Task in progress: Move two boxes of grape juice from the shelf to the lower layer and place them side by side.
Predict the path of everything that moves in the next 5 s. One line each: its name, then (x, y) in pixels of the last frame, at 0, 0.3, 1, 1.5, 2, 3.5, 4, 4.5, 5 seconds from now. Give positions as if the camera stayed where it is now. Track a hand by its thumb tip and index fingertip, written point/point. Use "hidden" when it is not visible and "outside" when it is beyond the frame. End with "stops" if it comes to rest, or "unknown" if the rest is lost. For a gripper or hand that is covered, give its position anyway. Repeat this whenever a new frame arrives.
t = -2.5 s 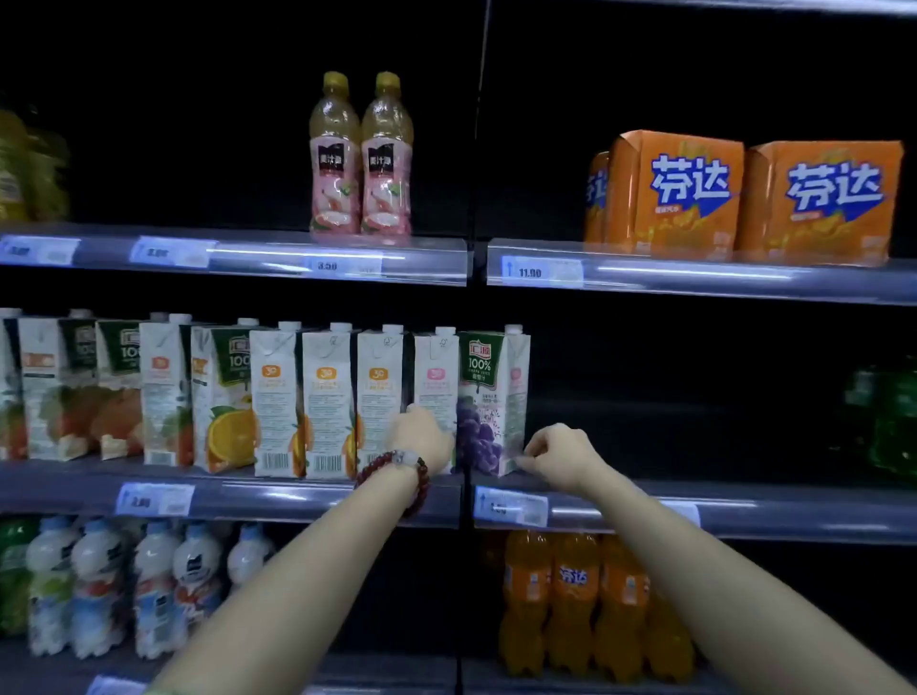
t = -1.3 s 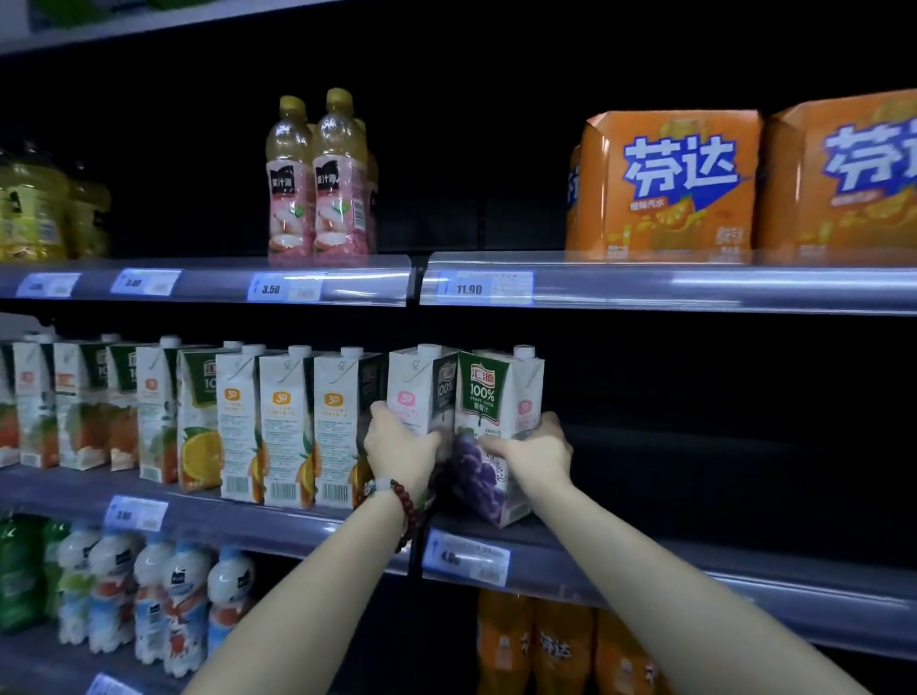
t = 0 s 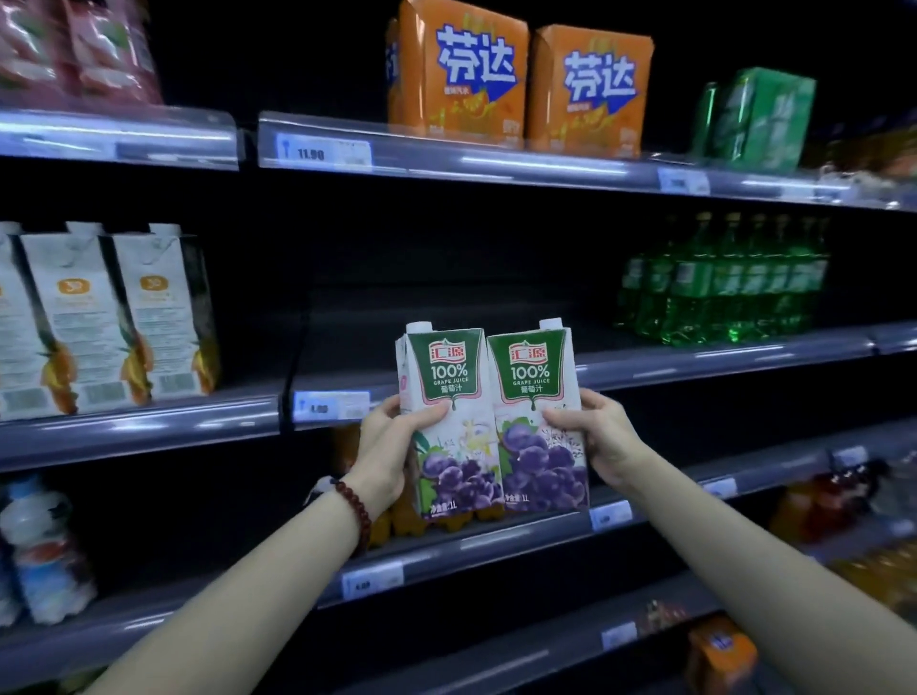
grape juice carton: (450, 421) (562, 433) (667, 458) (655, 451) (638, 443) (620, 450) (621, 446) (647, 433) (647, 433)
grape juice carton: (539, 418) (635, 445) (710, 468) (674, 460) (653, 445) (625, 443) (632, 441) (658, 426) (658, 426)
left hand: (450, 413)/(433, 400) (557, 428)/(536, 414) (650, 460)/(619, 446) (628, 458)/(601, 444) (605, 449)/(577, 433) (588, 461)/(559, 440) (582, 468)/(554, 455) (578, 478)/(567, 466) (456, 503)/(448, 504)
right hand: (541, 426)/(539, 403) (632, 453)/(631, 433) (708, 476)/(695, 455) (672, 467)/(660, 450) (651, 450)/(644, 429) (628, 456)/(615, 439) (636, 465)/(638, 459) (633, 471)/(632, 470) (524, 502)/(518, 498)

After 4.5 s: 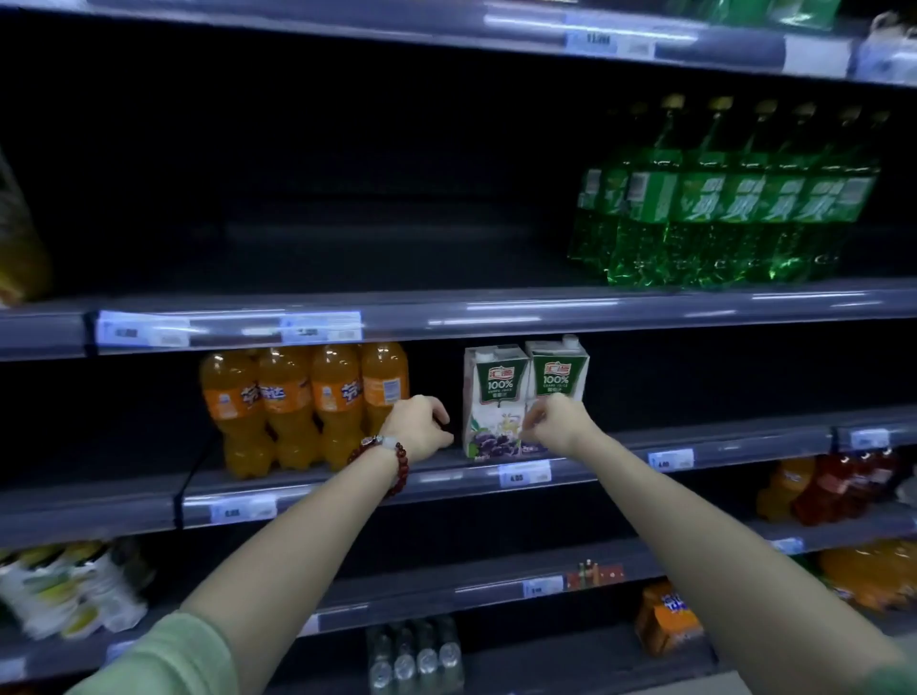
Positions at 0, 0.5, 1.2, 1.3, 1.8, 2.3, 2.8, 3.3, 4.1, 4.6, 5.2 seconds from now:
left hand: (452, 435)/(447, 420) (260, 451)/(259, 451) outside outside outside outside outside outside outside outside outside
right hand: (523, 434)/(526, 432) (353, 458)/(358, 451) outside outside outside outside outside outside outside outside outside

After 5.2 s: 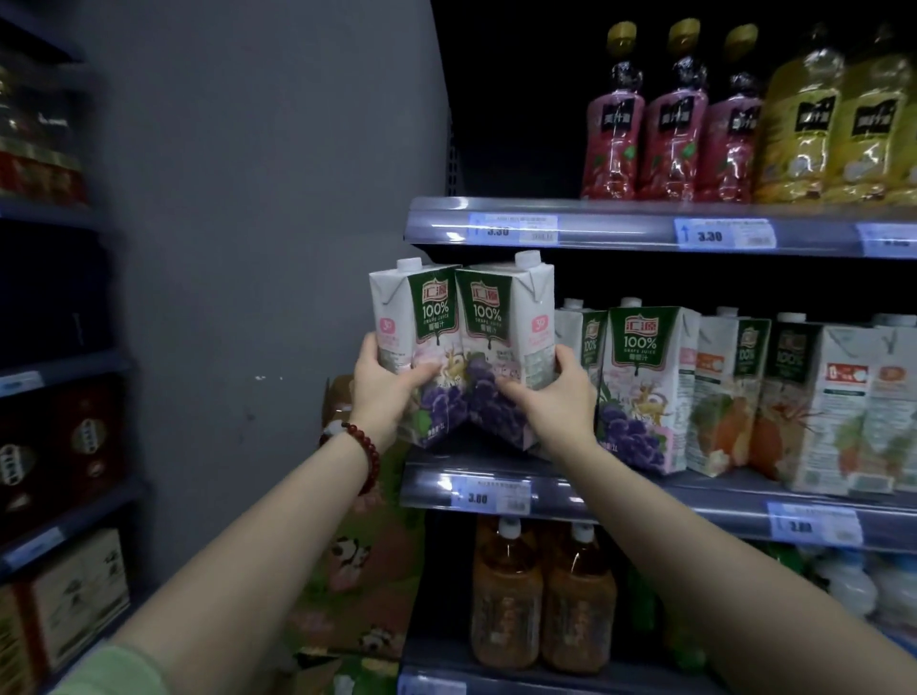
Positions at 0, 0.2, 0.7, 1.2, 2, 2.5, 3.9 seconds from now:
grape juice carton: (421, 353) (440, 370) (593, 444) outside outside outside outside
grape juice carton: (507, 353) (536, 364) (707, 446) outside outside outside outside
left hand: (442, 363)/(410, 338) (455, 387)/(425, 354) (598, 464)/(560, 427) outside/(898, 515) outside outside outside
right hand: (495, 378)/(529, 351) (536, 394)/(553, 366) (729, 466)/(709, 453) outside outside outside unknown

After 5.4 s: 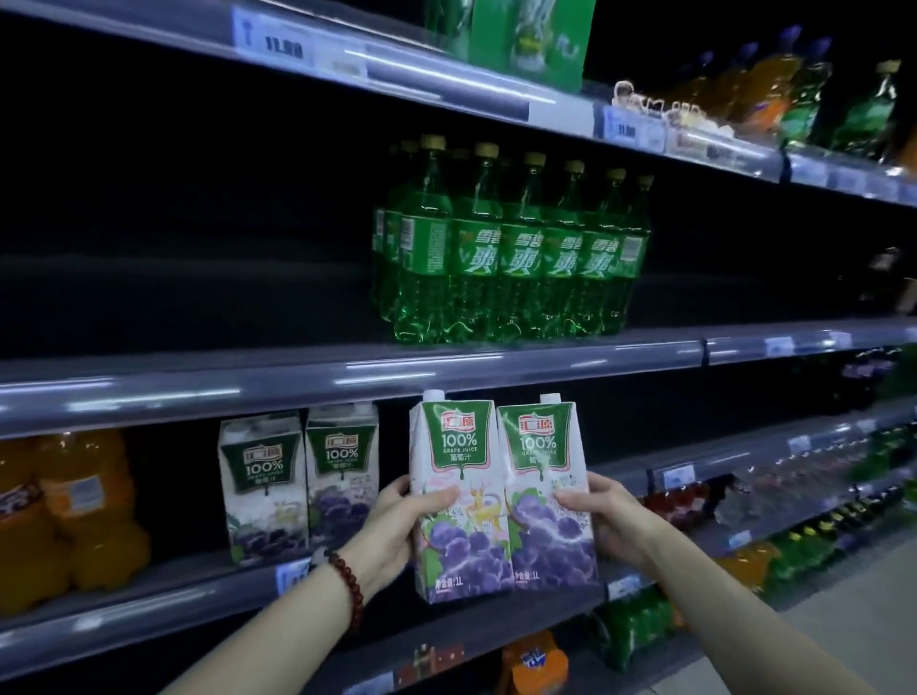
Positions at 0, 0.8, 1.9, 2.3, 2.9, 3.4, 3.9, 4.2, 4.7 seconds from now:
grape juice carton: (460, 497) (463, 481) (428, 453) (423, 451) (424, 451) (423, 450) (423, 450) (423, 450) hidden
grape juice carton: (547, 494) (531, 474) (483, 443) (477, 441) (478, 444) (479, 443) (479, 443) (479, 443) hidden
left hand: (462, 502)/(448, 480) (466, 491)/(441, 464) (437, 458)/(395, 433) (430, 448)/(392, 430) (430, 458)/(391, 439) (416, 494)/(411, 498) (222, 569)/(227, 560) outside unknown
right hand: (549, 510)/(543, 487) (539, 485)/(523, 460) (487, 456)/(497, 435) (478, 449)/(493, 430) (475, 463)/(487, 441) (486, 498)/(493, 492) (316, 548)/(319, 555) (25, 615)/(28, 613) outside

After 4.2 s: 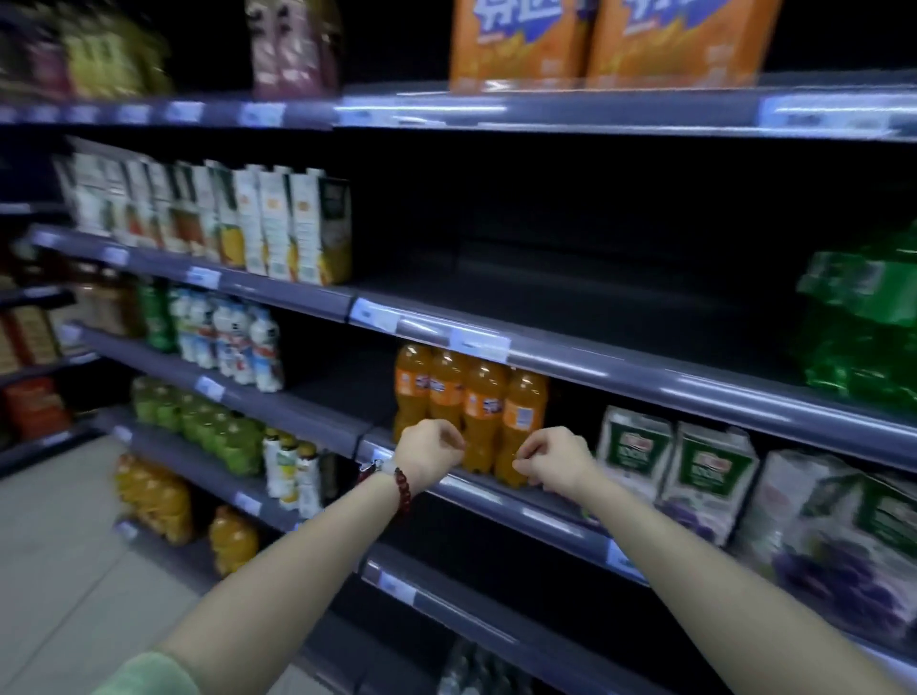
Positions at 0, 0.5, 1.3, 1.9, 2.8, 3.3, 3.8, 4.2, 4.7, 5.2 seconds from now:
grape juice carton: hidden hidden (85, 194) (85, 194) (85, 194) (85, 195) (42, 180) (19, 186) (66, 238) (118, 305)
grape juice carton: hidden hidden (104, 198) (104, 198) (104, 198) (105, 198) (73, 183) (74, 197) (112, 246) (139, 324)
left hand: (464, 450)/(465, 444) (218, 398)/(223, 400) (14, 345)/(22, 349) (35, 284)/(38, 286) (80, 195)/(74, 204) (100, 207)/(95, 199) (60, 191)/(47, 180) (24, 199)/(37, 185) (51, 246)/(91, 236) (107, 311)/(135, 299)
right hand: (512, 465)/(515, 464) (290, 408)/(290, 407) (93, 350)/(99, 349) (72, 294)/(73, 292) (96, 210)/(104, 216) (92, 197)/(115, 204) (63, 189)/(82, 183) (60, 205)/(87, 194) (91, 251)/(126, 244) (114, 323)/(156, 326)

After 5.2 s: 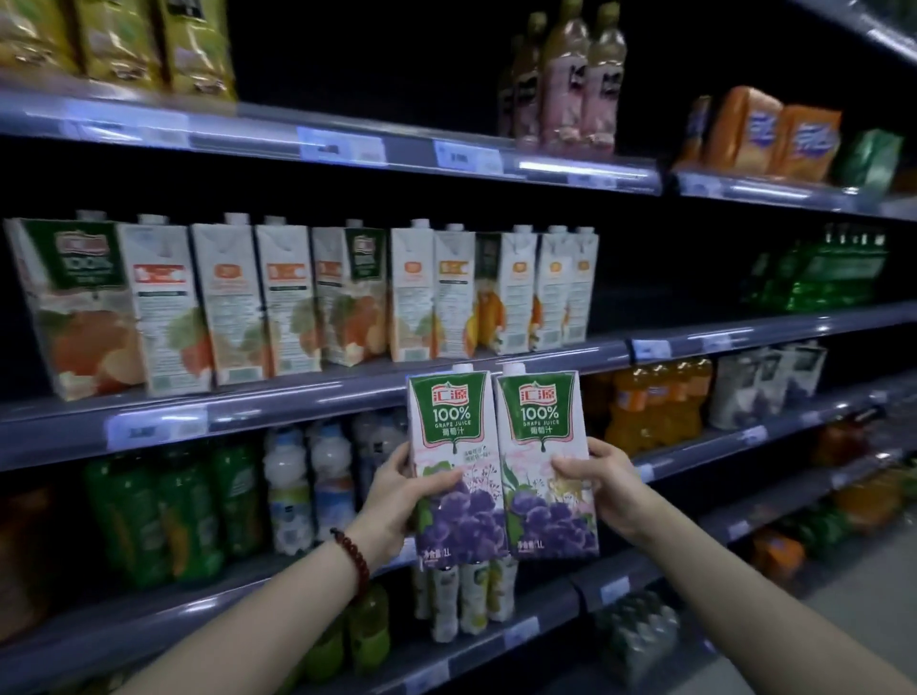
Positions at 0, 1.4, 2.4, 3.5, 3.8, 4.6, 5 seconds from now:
grape juice carton: (457, 467) (750, 413) (836, 398) (874, 372) (869, 373) (839, 366) (824, 369)
grape juice carton: (546, 463) (798, 422) (872, 398) (892, 370) (886, 370) (851, 362) (835, 367)
left hand: (462, 482)/(443, 450) (766, 414)/(726, 401) (852, 399)/(805, 389) (891, 370)/(843, 368) (876, 376)/(855, 371) (841, 366)/(825, 364) (832, 369)/(803, 370)
right hand: (552, 474)/(548, 455) (809, 423)/(787, 418) (889, 397)/(856, 393) (905, 370)/(877, 368) (897, 371)/(881, 368) (853, 365)/(853, 357) (836, 371)/(837, 364)

